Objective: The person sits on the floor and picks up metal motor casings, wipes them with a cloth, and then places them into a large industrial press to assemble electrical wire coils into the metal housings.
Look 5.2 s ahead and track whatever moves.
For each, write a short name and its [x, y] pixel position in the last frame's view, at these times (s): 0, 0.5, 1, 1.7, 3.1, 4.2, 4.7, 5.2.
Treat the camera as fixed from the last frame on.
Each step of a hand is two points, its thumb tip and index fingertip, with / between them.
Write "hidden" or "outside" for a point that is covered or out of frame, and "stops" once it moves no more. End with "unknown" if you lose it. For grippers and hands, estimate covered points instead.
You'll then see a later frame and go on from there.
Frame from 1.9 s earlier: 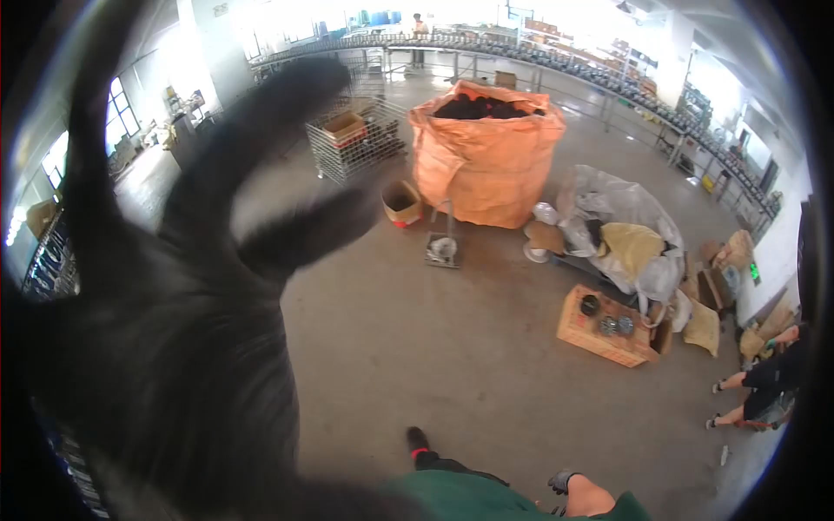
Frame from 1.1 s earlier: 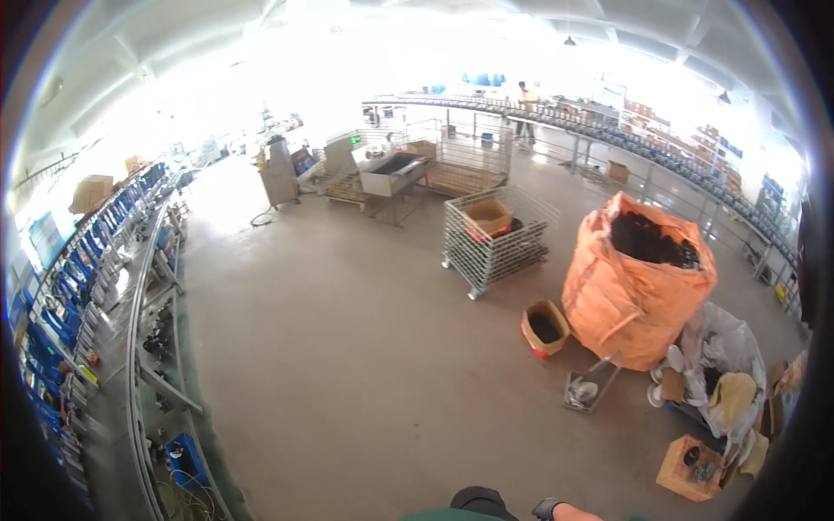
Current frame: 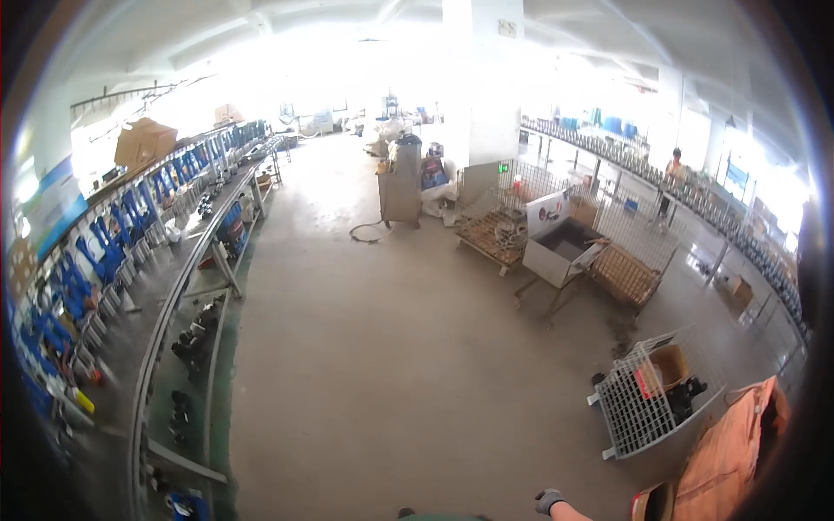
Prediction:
left hand: outside [320, 397]/[314, 396] [312, 311]/[310, 311] [327, 187]/[327, 184] [254, 217]/[252, 222] [269, 192]/[268, 195] [276, 168]/[275, 170] [284, 167]/[283, 170]
right hand: [539, 505]/[536, 497] [489, 390]/[488, 388] [354, 222]/[346, 221] [329, 166]/[320, 170] [297, 151]/[296, 153] [312, 169]/[314, 170] [311, 161]/[313, 162] [315, 154]/[317, 155]

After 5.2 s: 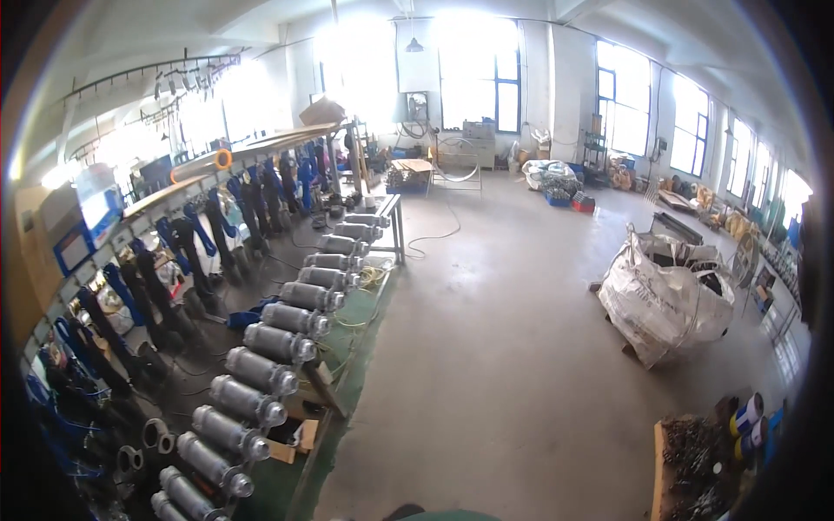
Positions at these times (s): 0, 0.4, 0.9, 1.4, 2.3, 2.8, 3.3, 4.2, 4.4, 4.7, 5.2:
left hand: outside [369, 470]/[362, 474] [427, 298]/[424, 302] [422, 333]/[418, 341] [416, 240]/[412, 244] [417, 216]/[415, 220] [434, 201]/[433, 203] [477, 165]/[476, 167] [479, 172]/[477, 174] [477, 176]/[475, 179] [487, 156]/[486, 158]
right hand: outside [542, 422]/[544, 419] [535, 358]/[535, 360] [520, 273]/[520, 274] [490, 231]/[493, 235] [482, 216]/[484, 220] [497, 211]/[498, 213] [514, 188]/[514, 192] [519, 188]/[521, 191] [524, 171]/[523, 172] [523, 169]/[525, 172]

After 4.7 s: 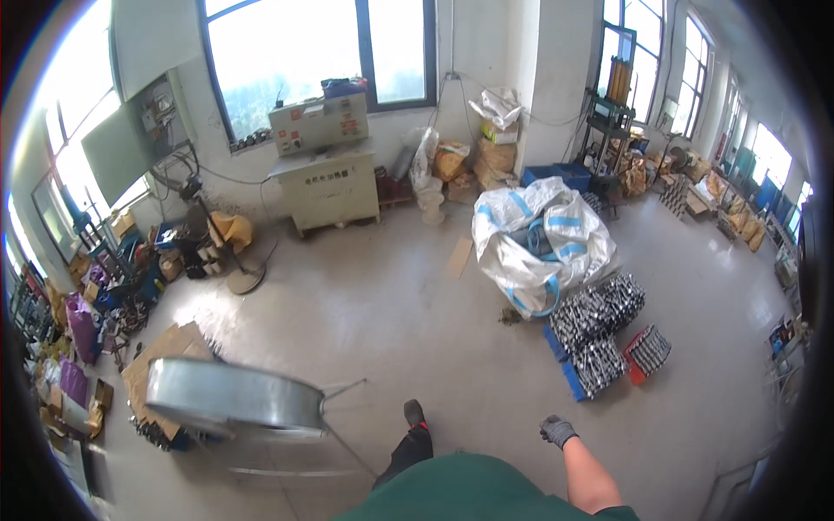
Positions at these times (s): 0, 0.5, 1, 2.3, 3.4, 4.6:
dark-framed window sash: [399, 49] [399, 49] [399, 49] [383, 44] [395, 54] [395, 67]
left hand: [349, 518]/outside [350, 309]/[348, 311] [341, 291]/[339, 295] [365, 215]/[367, 218] [353, 215]/[353, 220] [352, 213]/[353, 219]
right hand: [541, 425]/[539, 433] [519, 355]/[521, 354] [481, 178]/[484, 177] [361, 47]/[366, 47] [416, 64]/[427, 57] [413, 64]/[413, 60]

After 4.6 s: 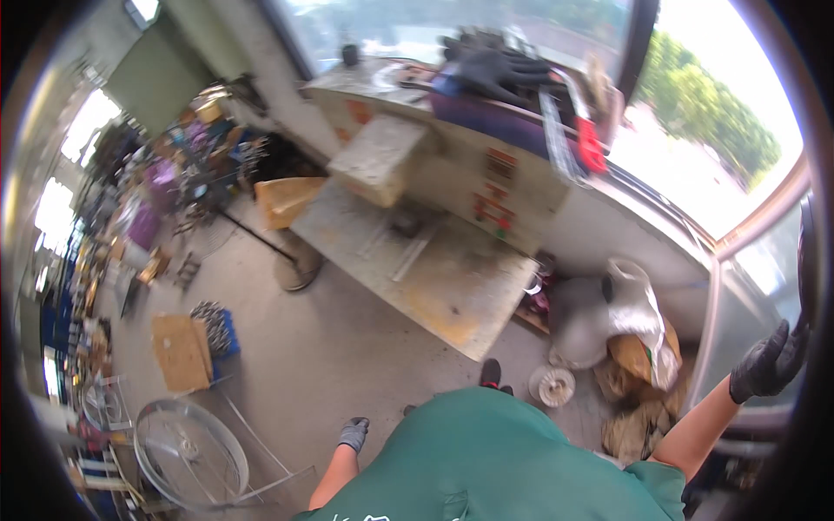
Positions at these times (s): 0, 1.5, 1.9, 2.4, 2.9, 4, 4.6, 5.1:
left hand: [367, 418]/[367, 420] outside outside outside outside [170, 487]/[174, 490] [134, 408]/[136, 410] [130, 372]/[132, 374]

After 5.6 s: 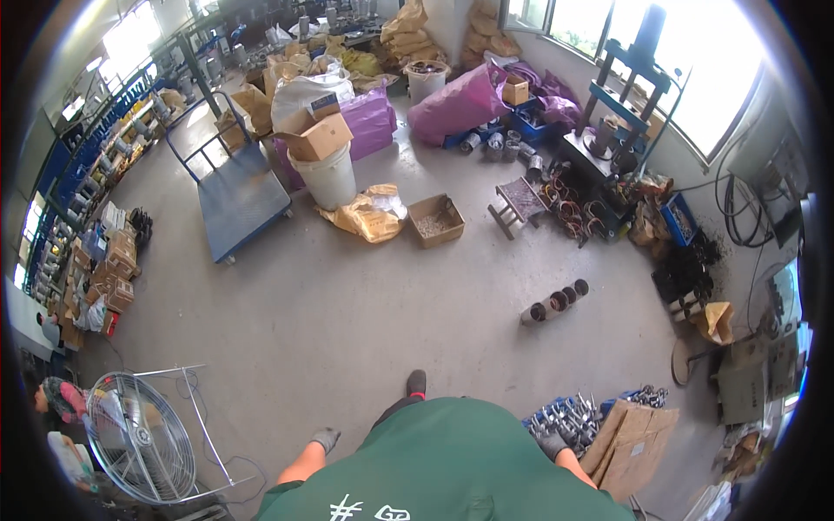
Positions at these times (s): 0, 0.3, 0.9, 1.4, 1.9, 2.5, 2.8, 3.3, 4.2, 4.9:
small ring-shaped motor stator: hidden hidden [541, 186] [541, 186] [541, 186] [541, 186] [541, 186] [529, 190] [561, 179] hidden
left hand: [341, 426]/[336, 429] [374, 298]/[370, 301] [409, 257]/[401, 263] [485, 176]/[478, 179] [527, 147]/[522, 149] [561, 166]/[557, 167] [546, 179]/[543, 180] [530, 199]/[529, 201] [561, 185]/[562, 181] [564, 203]/[568, 206]
right hand: [533, 444]/[532, 441] [536, 426]/[534, 424] [568, 310]/[567, 312] [570, 311]/[571, 316] [597, 226]/[595, 228] [576, 189]/[573, 190] [569, 191]/[567, 193] [578, 195]/[576, 199] [582, 185]/[583, 185] [592, 198]/[594, 200]

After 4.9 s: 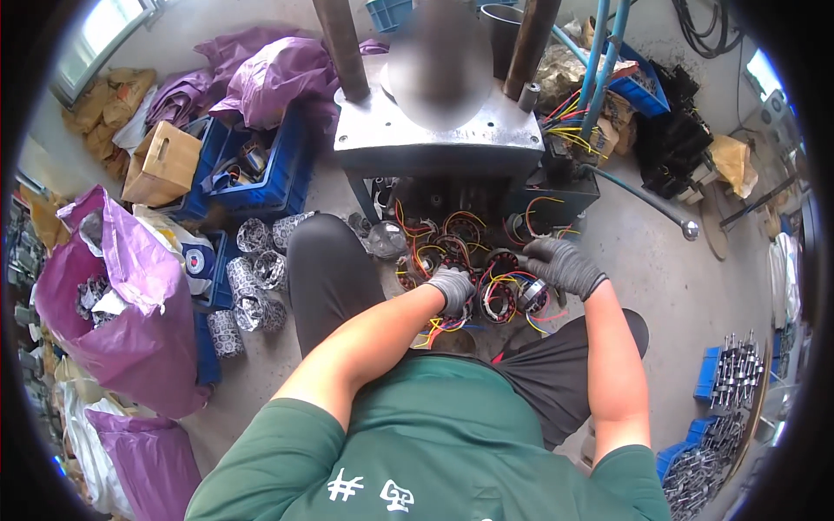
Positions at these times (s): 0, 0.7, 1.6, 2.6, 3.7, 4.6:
left hand: [457, 304]/[465, 293] [458, 228]/[455, 224] [458, 203]/[461, 191] [395, 191]/[388, 183] [471, 203]/[469, 198] [481, 202]/[480, 197]
right hand: [530, 266]/[530, 253] [499, 302]/[501, 291] [498, 296]/[499, 291] [495, 295]/[498, 289] [498, 301]/[500, 295] [501, 296]/[506, 292]

